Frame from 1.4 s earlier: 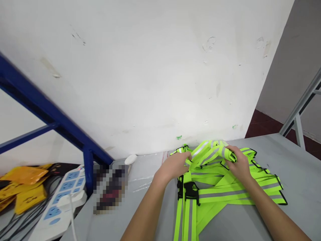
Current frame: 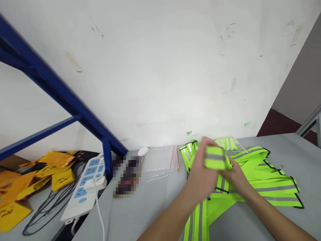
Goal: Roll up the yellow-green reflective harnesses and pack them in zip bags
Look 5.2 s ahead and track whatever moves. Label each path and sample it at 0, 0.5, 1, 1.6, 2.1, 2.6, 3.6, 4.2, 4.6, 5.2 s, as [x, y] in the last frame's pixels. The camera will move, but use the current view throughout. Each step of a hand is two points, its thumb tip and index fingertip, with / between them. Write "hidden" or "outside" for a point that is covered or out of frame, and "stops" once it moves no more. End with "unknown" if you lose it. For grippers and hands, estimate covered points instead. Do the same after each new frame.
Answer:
yellow-green reflective harness: [217, 163] [229, 158] [234, 149] [231, 159] [225, 158] [226, 162] [225, 163] [218, 157] [224, 154] [230, 146]
left hand: [220, 160]/[220, 156] [225, 151]/[215, 138] [215, 149]/[215, 150] [204, 134]/[221, 133] [198, 133]/[208, 141] [213, 145]/[210, 141] [216, 149]/[213, 159] [178, 154]/[193, 130] [181, 149]/[180, 130] [192, 151]/[191, 150]
right hand: [216, 165]/[217, 157] [233, 153]/[235, 146] [241, 147]/[243, 141] [231, 158]/[230, 148] [232, 159]/[232, 143] [233, 166]/[232, 148] [227, 164]/[226, 154] [230, 159]/[231, 151] [234, 156]/[237, 149] [248, 149]/[248, 142]

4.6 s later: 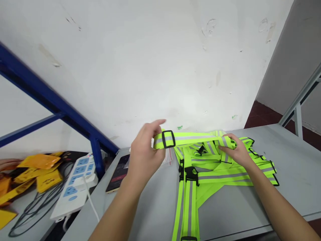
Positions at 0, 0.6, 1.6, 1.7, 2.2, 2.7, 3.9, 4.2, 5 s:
yellow-green reflective harness: [208, 144] [215, 137] [208, 141] [208, 142] [216, 142] [214, 145] [197, 150] [208, 142] [212, 145]
left hand: [166, 141]/[164, 123] [180, 143]/[179, 143] [174, 153]/[177, 151] [174, 153]/[177, 149] [186, 164]/[193, 161] [188, 170]/[196, 170] [160, 152]/[162, 151] [169, 157]/[164, 160] [189, 166]/[188, 175]
right hand: [220, 146]/[222, 139] [232, 139]/[232, 133] [227, 143]/[225, 136] [227, 142]/[226, 135] [225, 139]/[228, 133] [222, 141]/[224, 134] [218, 150]/[215, 143] [221, 145]/[223, 139] [218, 147]/[223, 140]

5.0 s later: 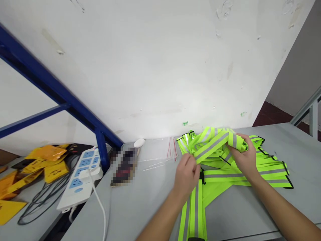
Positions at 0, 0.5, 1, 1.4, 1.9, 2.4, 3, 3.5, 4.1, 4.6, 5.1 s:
yellow-green reflective harness: [221, 142] [210, 147] [211, 146] [211, 144] [214, 140] [214, 145] [214, 148] [215, 144] [216, 146] [222, 149] [224, 143]
left hand: [196, 163]/[195, 172] [175, 155]/[170, 153] [174, 153]/[168, 152] [171, 154]/[167, 145] [175, 152]/[174, 145] [186, 161]/[189, 149] [181, 152]/[176, 154] [180, 147]/[186, 145] [188, 159]/[186, 151] [219, 182]/[214, 164] [193, 162]/[196, 162]
right hand: [228, 144]/[233, 137] [225, 149]/[226, 142] [226, 147]/[227, 140] [226, 146]/[230, 139] [227, 144]/[230, 138] [227, 148]/[229, 141] [227, 151]/[226, 143] [229, 148]/[230, 140] [230, 149]/[229, 140] [231, 150]/[229, 140] [235, 145]/[236, 137]

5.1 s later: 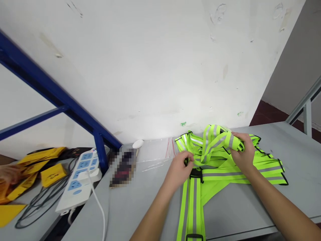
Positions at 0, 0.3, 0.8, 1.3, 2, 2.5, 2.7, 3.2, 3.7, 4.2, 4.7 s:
yellow-green reflective harness: [221, 142] [222, 141] [229, 136] [230, 132] [226, 132] [221, 135] [218, 135] [210, 139] [221, 141] [226, 139] [225, 138]
left hand: [191, 162]/[194, 161] [200, 158]/[197, 150] [202, 155]/[204, 149] [194, 149]/[198, 142] [197, 148]/[202, 148] [195, 147]/[195, 145] [187, 140]/[185, 140] [181, 139]/[177, 139] [198, 162]/[191, 168] [208, 177]/[209, 174] [214, 165]/[217, 168]
right hand: [232, 144]/[232, 136] [231, 144]/[232, 136] [236, 138]/[245, 131] [240, 132]/[248, 128] [235, 133]/[241, 130] [233, 134]/[237, 130] [232, 136]/[237, 130] [226, 139]/[229, 133] [231, 134]/[234, 129] [233, 132]/[236, 127] [230, 134]/[232, 129]

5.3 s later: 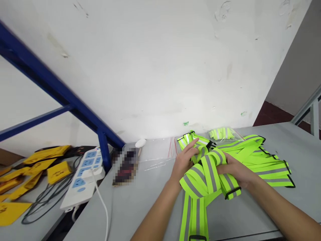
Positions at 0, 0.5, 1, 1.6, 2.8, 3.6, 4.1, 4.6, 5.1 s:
yellow-green reflective harness: [210, 173] [207, 166] [210, 160] [213, 166] [206, 161] [210, 157] [234, 141] [226, 143] [212, 157]
clear zip bag: [158, 151] [158, 151] [158, 151] [158, 151] [158, 151] [158, 151] [156, 153] [162, 149] [189, 146]
left hand: [199, 157]/[202, 158] [193, 158]/[191, 159] [194, 155]/[200, 148] [210, 163]/[201, 141] [205, 156]/[196, 142] [191, 153]/[200, 141] [169, 146]/[164, 144] [176, 146]/[180, 149] [198, 157]/[199, 161]
right hand: [213, 172]/[208, 158] [210, 164]/[207, 149] [211, 156]/[211, 143] [215, 162]/[210, 151] [218, 148]/[219, 146] [201, 166]/[208, 145] [222, 147]/[235, 137] [226, 149]/[226, 134] [223, 155]/[207, 151]

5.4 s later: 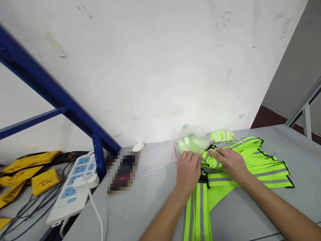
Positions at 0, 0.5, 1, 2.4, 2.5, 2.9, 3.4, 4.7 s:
yellow-green reflective harness: [212, 159] [212, 158] [229, 150] [217, 165] [218, 166] [215, 161] [212, 168] [215, 164]
clear zip bag: [191, 142] [195, 141] [192, 144] [199, 134] [200, 136] [196, 133] [193, 134] [195, 147]
left hand: [199, 157]/[201, 160] [198, 157]/[202, 156] [201, 160]/[203, 159] [201, 159]/[211, 157] [204, 161]/[215, 159] [205, 157]/[205, 165] [205, 153]/[192, 142] [199, 149]/[205, 155]
right hand: [226, 157]/[209, 152] [226, 163]/[209, 147] [224, 158]/[221, 147] [217, 175]/[209, 159] [216, 174]/[209, 160] [213, 171]/[208, 157] [211, 176]/[204, 158] [215, 174]/[207, 158]

